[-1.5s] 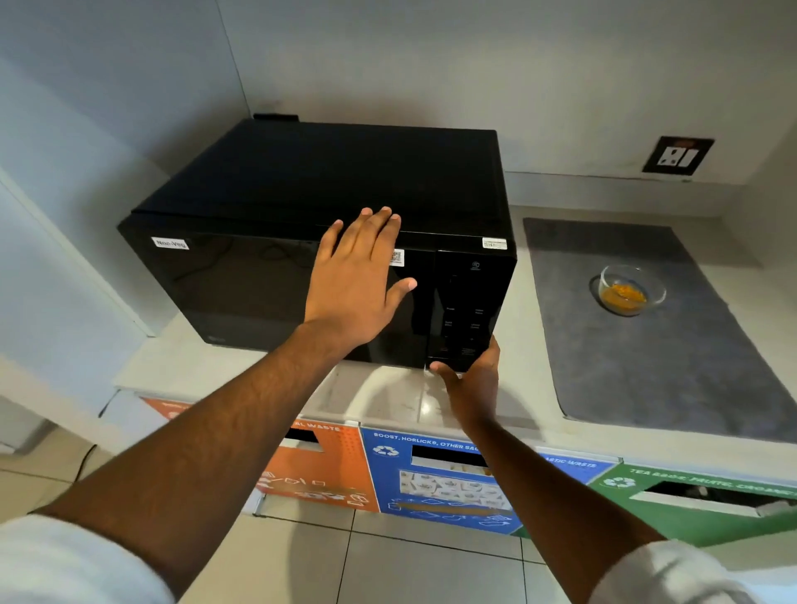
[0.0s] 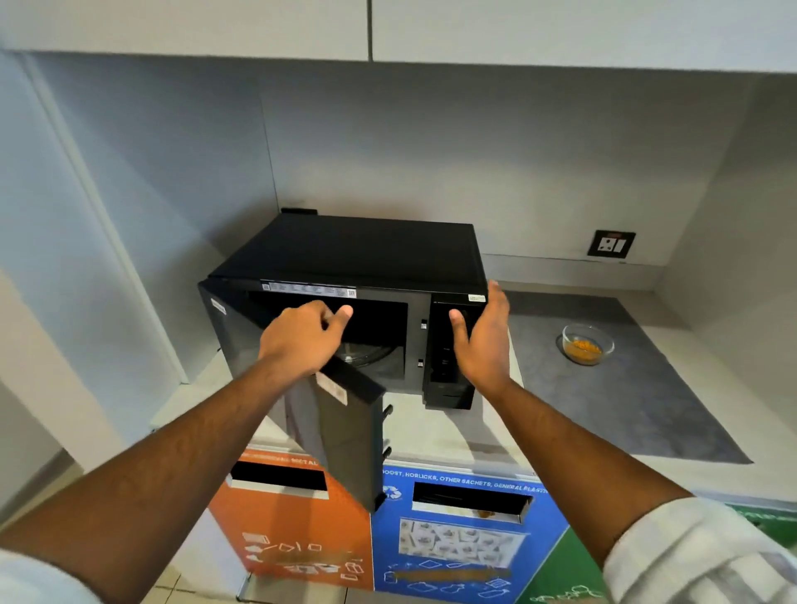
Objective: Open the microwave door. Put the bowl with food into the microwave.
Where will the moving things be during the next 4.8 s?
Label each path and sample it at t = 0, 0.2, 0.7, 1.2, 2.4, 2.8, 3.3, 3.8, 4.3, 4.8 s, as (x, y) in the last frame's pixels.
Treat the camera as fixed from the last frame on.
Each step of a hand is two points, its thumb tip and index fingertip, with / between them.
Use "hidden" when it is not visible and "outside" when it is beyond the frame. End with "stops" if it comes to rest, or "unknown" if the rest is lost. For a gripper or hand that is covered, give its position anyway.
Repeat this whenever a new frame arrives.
black microwave door: (299, 399) (283, 418) (191, 453) (139, 412) stops
left hand: (348, 305)/(328, 327) (304, 318)/(273, 304) (240, 352)/(195, 310) (212, 361)/(166, 315) (335, 372)/(303, 318) (464, 396)/(433, 339) (560, 405)/(523, 359) (564, 368)/(550, 351) (558, 336)/(552, 331) (563, 330)/(569, 326)
right hand: (454, 312)/(491, 284) (438, 307)/(462, 282) (427, 320)/(453, 288) (426, 326)/(454, 289) (466, 371)/(502, 327) (549, 394)/(581, 357) (628, 405)/(651, 375) (639, 367)/(635, 364) (613, 343)/(606, 345) (603, 334)/(592, 330)

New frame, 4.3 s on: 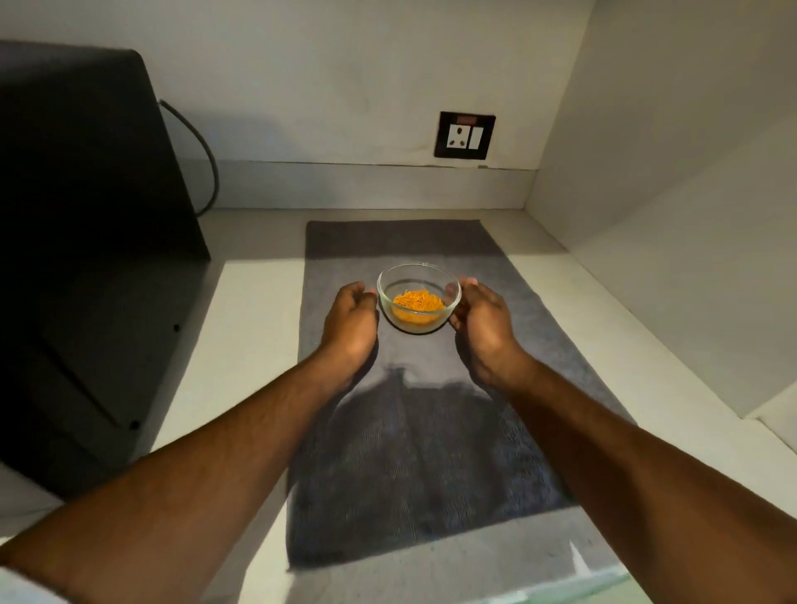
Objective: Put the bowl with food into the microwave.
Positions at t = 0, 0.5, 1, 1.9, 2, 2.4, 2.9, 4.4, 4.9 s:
glass bowl with orange food: (418, 300) (421, 301) (418, 332) outside outside hidden hidden outside outside
left hand: (367, 290)/(364, 282) (383, 278)/(395, 270) (371, 302)/(393, 293) outside unknown
right hand: (461, 290)/(448, 297) (448, 276)/(433, 271) (446, 302)/(430, 291) outside/(193, 569) outside unknown

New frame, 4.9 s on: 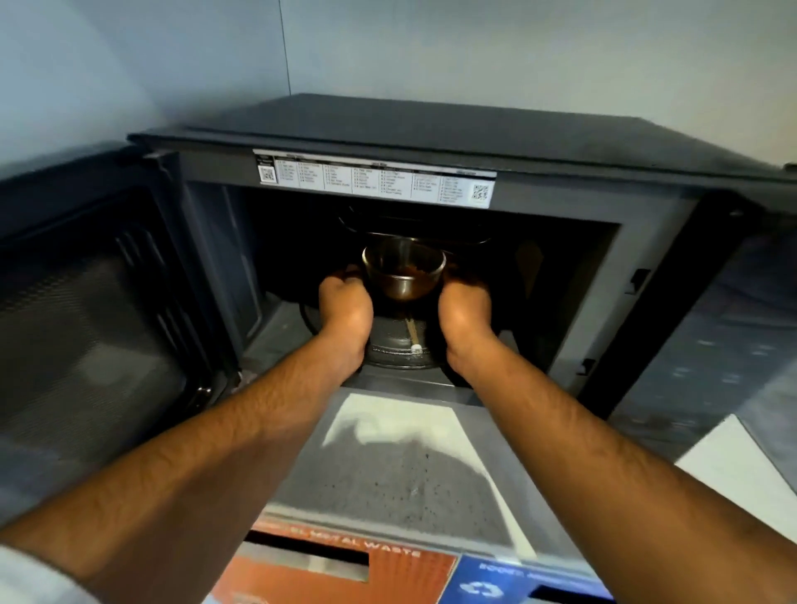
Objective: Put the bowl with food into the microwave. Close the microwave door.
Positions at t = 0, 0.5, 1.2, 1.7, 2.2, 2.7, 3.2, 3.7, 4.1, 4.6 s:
black microwave door: (81, 336) (81, 336) (81, 336) (16, 464) (151, 491) (309, 409) (377, 354) (393, 322) (404, 322) (404, 322)
left hand: (355, 274)/(370, 277) (375, 389)/(365, 401) unknown
right hand: (442, 283)/(431, 280) (433, 401)/(472, 354) (726, 432)/(775, 244) outside outside outside outside (786, 210)/outside (786, 206)/outside outside

